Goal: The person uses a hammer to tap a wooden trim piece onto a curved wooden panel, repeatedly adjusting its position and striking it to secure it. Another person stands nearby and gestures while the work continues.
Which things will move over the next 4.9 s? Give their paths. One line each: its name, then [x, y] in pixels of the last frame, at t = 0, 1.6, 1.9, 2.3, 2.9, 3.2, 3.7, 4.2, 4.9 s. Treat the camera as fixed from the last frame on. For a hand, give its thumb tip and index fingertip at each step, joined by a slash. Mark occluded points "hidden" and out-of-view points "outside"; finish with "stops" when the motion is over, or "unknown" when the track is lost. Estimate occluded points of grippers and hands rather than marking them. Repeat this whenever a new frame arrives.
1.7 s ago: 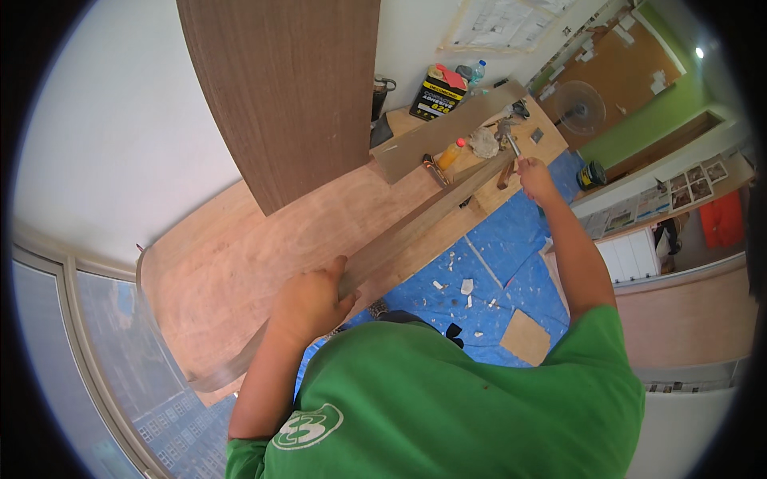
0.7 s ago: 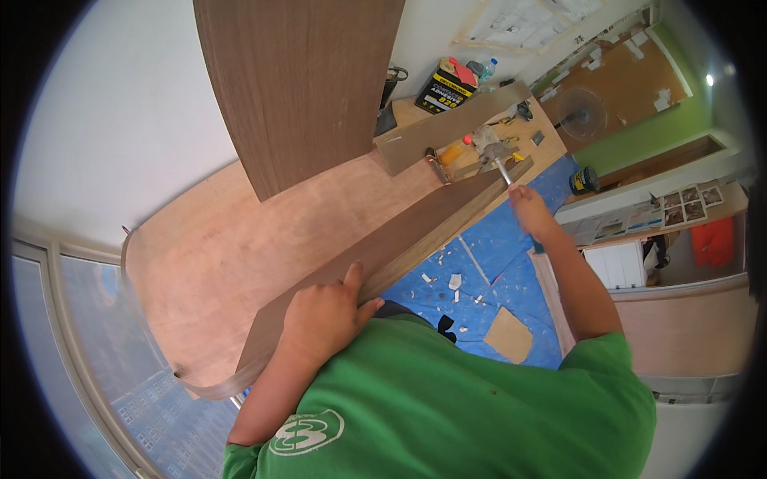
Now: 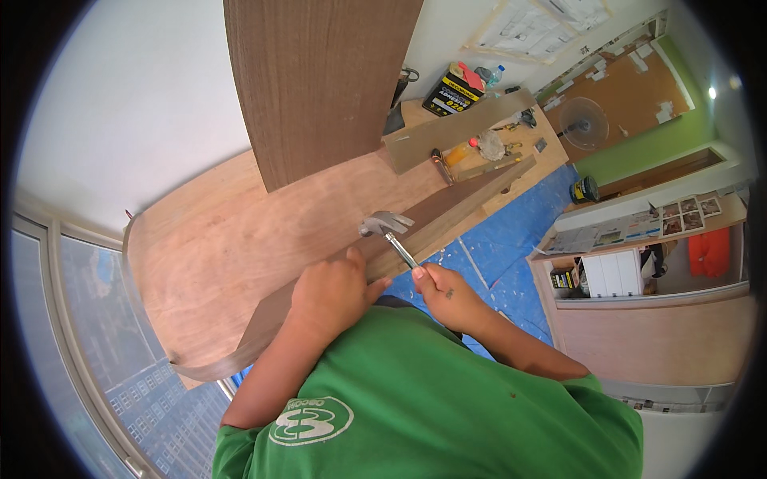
claw hammer: [403, 251] [530, 161] [520, 169] [438, 214] [520, 163] [439, 216] [469, 192] [518, 165] [482, 135]
left hand: [386, 287]/[348, 272] [383, 291]/[347, 277] [384, 284]/[348, 272] [382, 278]/[346, 267] [377, 273]/[340, 265] [378, 272]/[340, 263] [379, 271]/[340, 261] [376, 272]/[337, 260] [360, 247]/[326, 239]
right hand: [414, 269]/[421, 285] [531, 163]/[530, 185] [523, 173]/[517, 193] [448, 228]/[450, 246] [520, 172]/[519, 194] [458, 229]/[458, 245] [475, 209]/[474, 228] [518, 172]/[517, 196] [498, 157]/[498, 174]

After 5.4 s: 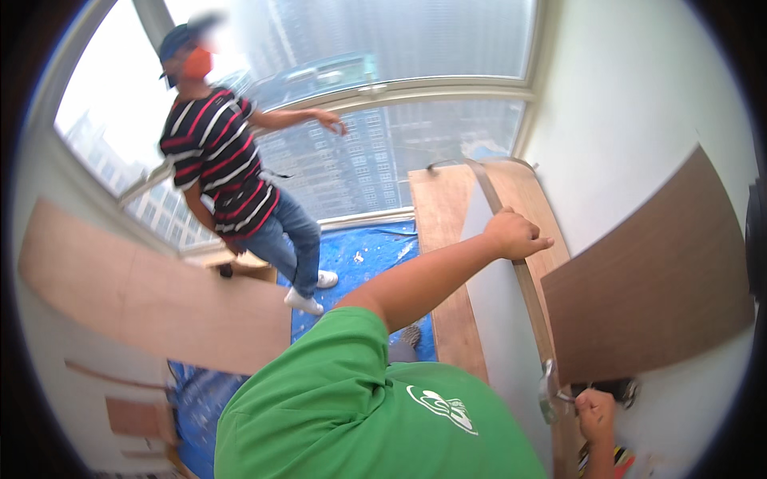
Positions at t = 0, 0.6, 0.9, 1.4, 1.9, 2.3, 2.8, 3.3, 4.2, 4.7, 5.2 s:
claw hammer: [563, 396] [551, 404] [554, 401] [539, 448] [536, 427] [525, 353] [510, 291] [532, 382] [534, 332] [537, 328] [530, 328]
white-faced wooden panel with veneer edge strip: [509, 335] [508, 321] [507, 324] [524, 352] [519, 346] [516, 333] [509, 343] [508, 342] [510, 315] [511, 337] [513, 355]
left hand: [549, 243]/[525, 248] [543, 236]/[527, 238] [556, 265]/[541, 262] [538, 235]/[523, 226] [534, 213]/[513, 208] [529, 214]/[509, 218] [519, 213]/[504, 220] [516, 208]/[507, 207] [522, 208]/[515, 204] [535, 254]/[536, 247] [530, 336]/[522, 316]
right hand: [576, 398]/[580, 408] [560, 407]/[575, 411] [561, 405]/[573, 408] [543, 458]/[567, 455] [547, 432]/[570, 436] [538, 358]/[560, 369] [522, 300]/[544, 320] [543, 384]/[556, 394] [545, 337]/[560, 347] [542, 333]/[562, 345] [537, 331]/[553, 345]

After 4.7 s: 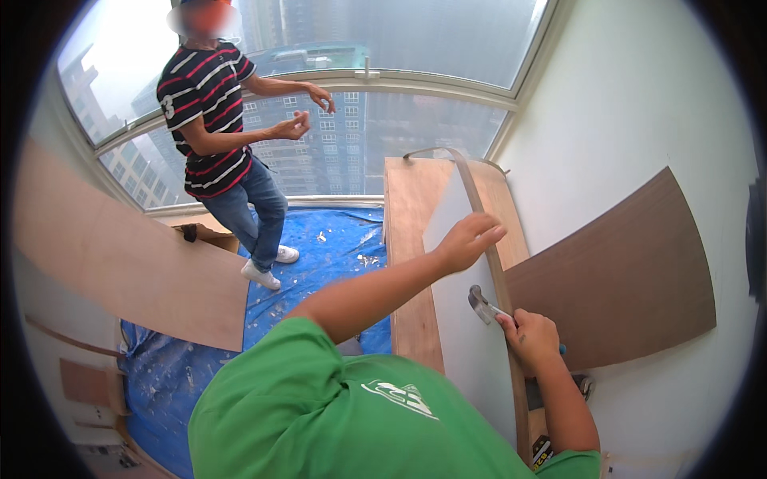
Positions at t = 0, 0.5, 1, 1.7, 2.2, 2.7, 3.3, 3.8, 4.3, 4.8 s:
claw hammer: [495, 311] [489, 310] [487, 307] [469, 305] [456, 268] [451, 234] [439, 217] [459, 206] [457, 206] [447, 197]
white-faced wooden panel with veneer edge strip: [470, 317] [471, 334] [467, 328] [460, 315] [461, 296] [456, 277] [441, 266] [465, 274] [459, 245] [449, 230]
left hand: [499, 237]/[501, 234] [489, 317]/[482, 297] [488, 305]/[477, 293] [466, 296]/[448, 286] [445, 253]/[436, 255] [438, 218]/[429, 222] [427, 200]/[416, 204] [448, 186]/[436, 190] [450, 192]/[425, 171] [441, 185]/[428, 172]
right hand: [501, 316]/[519, 331] [496, 314]/[510, 331] [493, 316]/[508, 331] [488, 311]/[499, 329] [479, 272]/[503, 296] [471, 235]/[497, 263] [457, 220]/[482, 247] [476, 214]/[492, 238] [468, 209]/[487, 226] [453, 197]/[478, 210]

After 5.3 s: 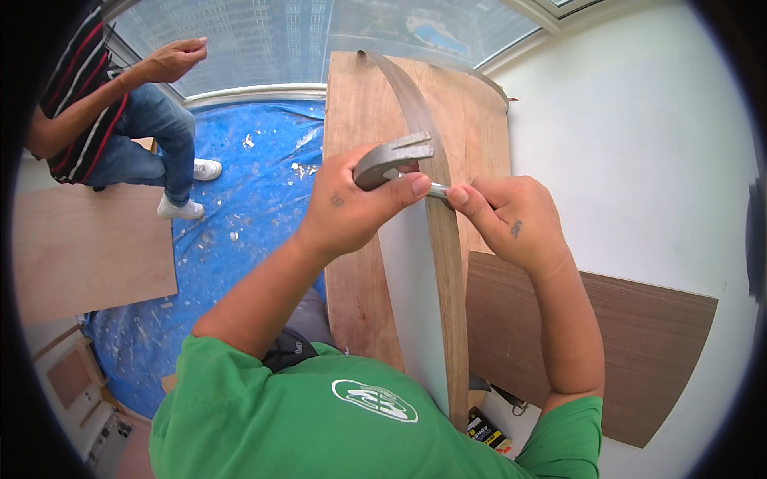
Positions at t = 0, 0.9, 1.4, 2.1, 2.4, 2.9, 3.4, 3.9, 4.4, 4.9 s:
claw hammer: [434, 189] [537, 90] [547, 197] [533, 211] [525, 224] [510, 224] [544, 205] [533, 275] [480, 370] [482, 291]
white-faced wooden panel with veneer edge strip: [425, 293] [408, 289] [405, 317] [409, 327] [408, 335] [416, 333] [425, 332] [428, 337] [433, 329] [432, 317]
left hand: [427, 180]/[410, 174] [378, 134]/[385, 140] [436, 176]/[448, 184] [464, 232]/[462, 165] [447, 227]/[468, 165] [423, 155]/[462, 160] [419, 144]/[462, 151] [428, 135]/[460, 147] [439, 142]/[441, 173] [444, 149]/[446, 178]
right hand: [446, 189]/[474, 217] [548, 112]/[519, 172] [545, 232]/[519, 265] [541, 280]/[536, 265] [539, 282]/[539, 268] [529, 280]/[528, 273] [541, 278]/[540, 269] [533, 326]/[527, 315] [483, 382]/[508, 389] [485, 305]/[517, 325]

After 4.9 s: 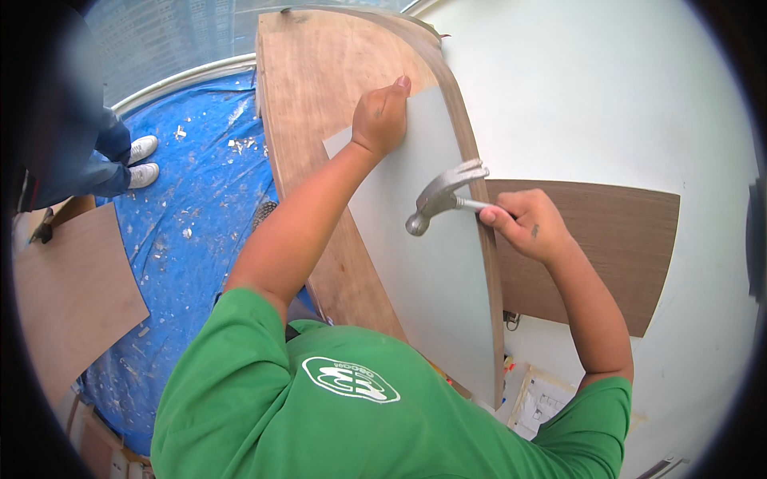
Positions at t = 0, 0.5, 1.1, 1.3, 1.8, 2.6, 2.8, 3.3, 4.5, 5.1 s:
claw hammer: [467, 204] [435, 98] [425, 68] [432, 59] [427, 91] [475, 270] [467, 239] [426, 113] [455, 275] [567, 271]
white-faced wooden panel with veneer edge strip: [425, 239] [429, 231] [437, 229] [438, 225] [440, 234] [432, 243] [434, 239] [442, 242] [436, 257] [423, 262]
left hand: [402, 80]/[405, 109] [406, 90]/[408, 98] [392, 82]/[396, 113] [395, 82]/[397, 114] [397, 87]/[402, 99] [392, 84]/[395, 111] [392, 81]/[396, 109] [382, 89]/[387, 86] [370, 86]/[371, 82] [369, 68]/[386, 89]
right hand: [476, 214]/[506, 230] [456, 102]/[480, 143] [451, 58]/[453, 111] [457, 53]/[461, 107] [452, 84]/[465, 133] [483, 273]/[498, 277] [479, 246]/[499, 255] [445, 123]/[456, 159] [473, 284]/[491, 283] [554, 289]/[544, 306]

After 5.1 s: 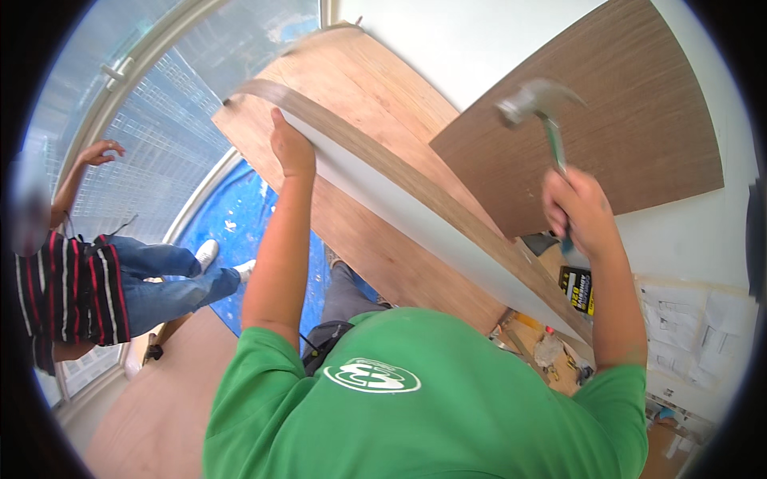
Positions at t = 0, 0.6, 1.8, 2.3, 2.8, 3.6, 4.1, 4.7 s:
claw hammer: [555, 146] [599, 270] [596, 277] [599, 280] [596, 283] [586, 290] [584, 296] [581, 298]
white-faced wooden panel with veneer edge strip: [419, 222] [433, 231] [414, 203] [407, 201] [430, 216] [406, 201] [407, 206] [438, 216]
left hand: [272, 111]/[303, 110] [273, 116]/[291, 113] [314, 182]/[313, 175] [301, 162]/[307, 165] [288, 164]/[295, 171] [294, 132]/[291, 124] [298, 131]/[305, 130] [305, 143]/[305, 128]
right hand: [549, 177]/[555, 203] [592, 285]/[576, 301] [588, 281]/[572, 298] [587, 287]/[572, 305] [585, 288]/[567, 293] [575, 293]/[557, 304] [572, 301]/[557, 302] [571, 300]/[554, 304]

